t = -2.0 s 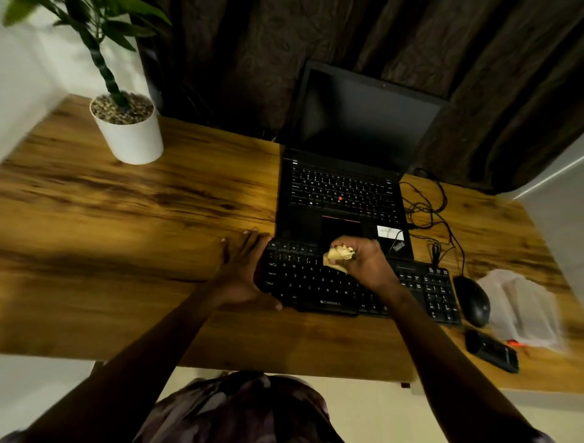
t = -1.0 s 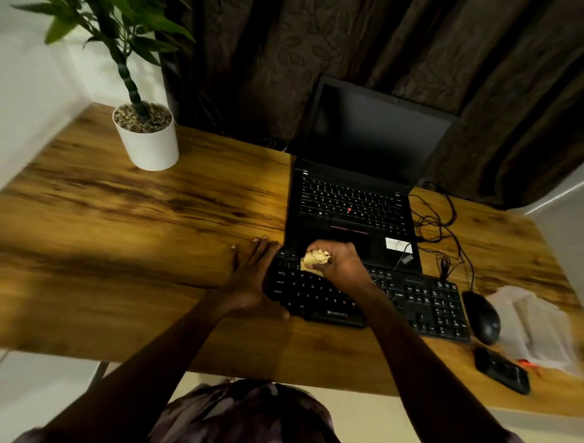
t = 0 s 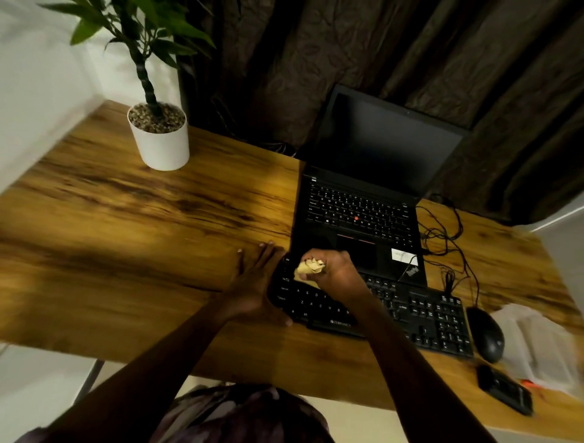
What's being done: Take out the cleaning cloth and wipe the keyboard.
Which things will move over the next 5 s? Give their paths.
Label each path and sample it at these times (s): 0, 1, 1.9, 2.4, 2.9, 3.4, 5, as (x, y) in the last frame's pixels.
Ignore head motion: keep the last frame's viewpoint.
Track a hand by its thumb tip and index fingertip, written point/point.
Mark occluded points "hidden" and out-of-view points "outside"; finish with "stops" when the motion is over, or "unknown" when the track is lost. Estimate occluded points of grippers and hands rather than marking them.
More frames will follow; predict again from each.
yellow cleaning cloth: (308, 270) (329, 275) (339, 280) (355, 286) (372, 287) (387, 293) (414, 311)
right hand: (303, 280)/(300, 268) (323, 283)/(319, 276) (330, 291)/(327, 277) (349, 295)/(343, 282) (365, 298)/(358, 279) (382, 302)/(376, 286) (406, 317)/(406, 308)

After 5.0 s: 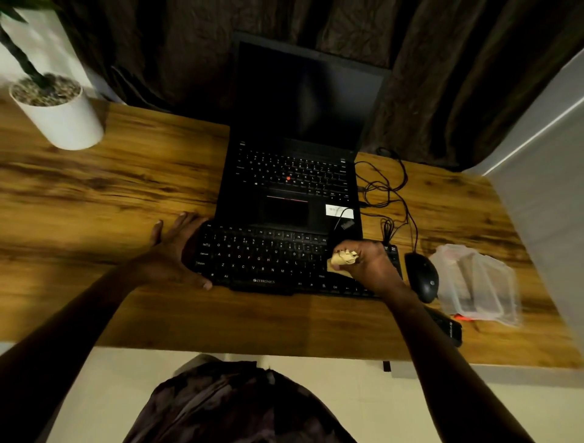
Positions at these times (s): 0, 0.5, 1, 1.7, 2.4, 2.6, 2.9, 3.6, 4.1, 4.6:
yellow cleaning cloth: (341, 261) (325, 258) (314, 256) (261, 251) (253, 250) (246, 248) (238, 246) (224, 246) (214, 251) (218, 252)
right hand: (335, 269)/(331, 258) (320, 266)/(315, 255) (307, 263)/(303, 253) (254, 260)/(251, 249) (246, 257)/(242, 246) (238, 256)/(234, 242) (232, 255)/(226, 241) (212, 256)/(212, 238) (204, 263)/(198, 246) (211, 264)/(202, 246)

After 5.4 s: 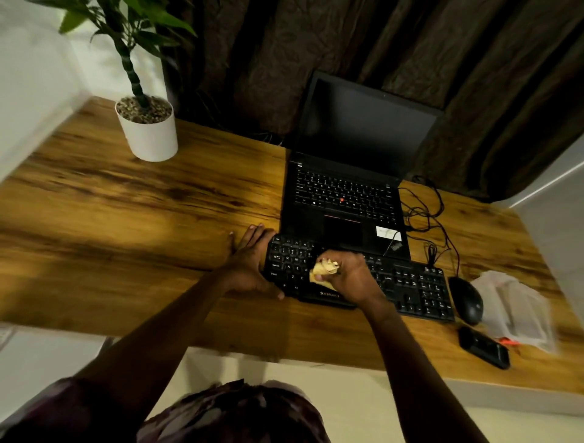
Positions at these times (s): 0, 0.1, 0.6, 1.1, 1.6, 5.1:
yellow cleaning cloth: (323, 271) (322, 272) (331, 276) (339, 276) (349, 279) (384, 296)
right hand: (317, 280)/(315, 268) (316, 280)/(314, 266) (325, 283)/(322, 272) (334, 284)/(332, 273) (343, 288)/(340, 273) (370, 301)/(370, 285)

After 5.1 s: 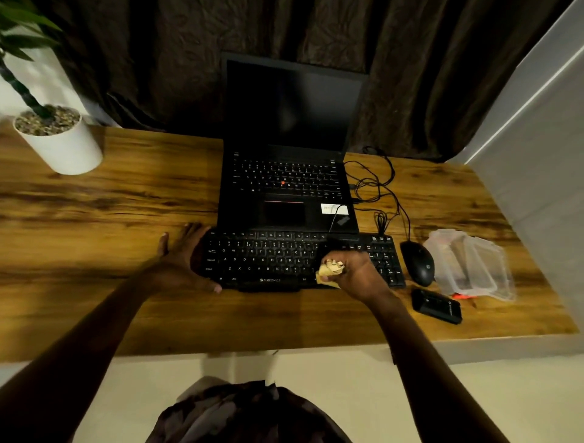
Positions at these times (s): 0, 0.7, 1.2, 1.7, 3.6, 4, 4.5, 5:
yellow cleaning cloth: (329, 272) (303, 274) (271, 278) (247, 276) (292, 272) (320, 260) (332, 256) (358, 240)
right hand: (317, 280)/(314, 263) (298, 281)/(292, 270) (265, 283)/(261, 276) (247, 279)/(243, 269) (286, 278)/(284, 268) (314, 264)/(313, 258) (330, 260)/(323, 253) (356, 247)/(347, 234)

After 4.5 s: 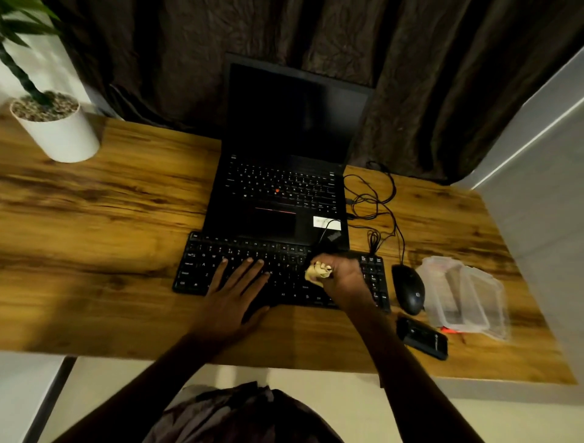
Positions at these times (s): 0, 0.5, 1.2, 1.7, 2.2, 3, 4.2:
yellow cleaning cloth: (318, 272) (347, 258) (339, 257) (338, 261) (332, 267) (348, 275) (354, 284)
right hand: (315, 276)/(309, 268) (344, 265)/(337, 251) (334, 265)/(325, 250) (334, 269)/(328, 253) (328, 276)/(322, 260) (338, 283)/(336, 269) (346, 289)/(342, 282)

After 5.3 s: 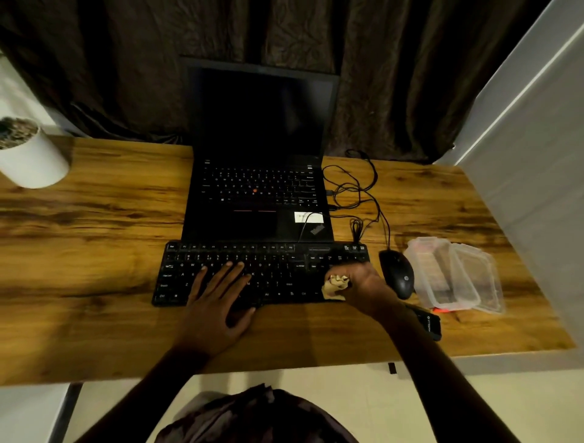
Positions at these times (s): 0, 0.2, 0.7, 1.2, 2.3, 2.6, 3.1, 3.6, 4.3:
yellow cleaning cloth: (335, 286) (326, 286) (327, 267) (364, 240) (359, 241) (355, 248) (360, 249) (359, 249) (355, 250)
right hand: (329, 287)/(326, 284) (321, 292)/(313, 283) (323, 275)/(315, 264) (360, 250)/(359, 235) (359, 250)/(355, 237) (352, 259)/(345, 245) (358, 260)/(351, 244) (357, 260)/(350, 247) (350, 259)/(343, 245)

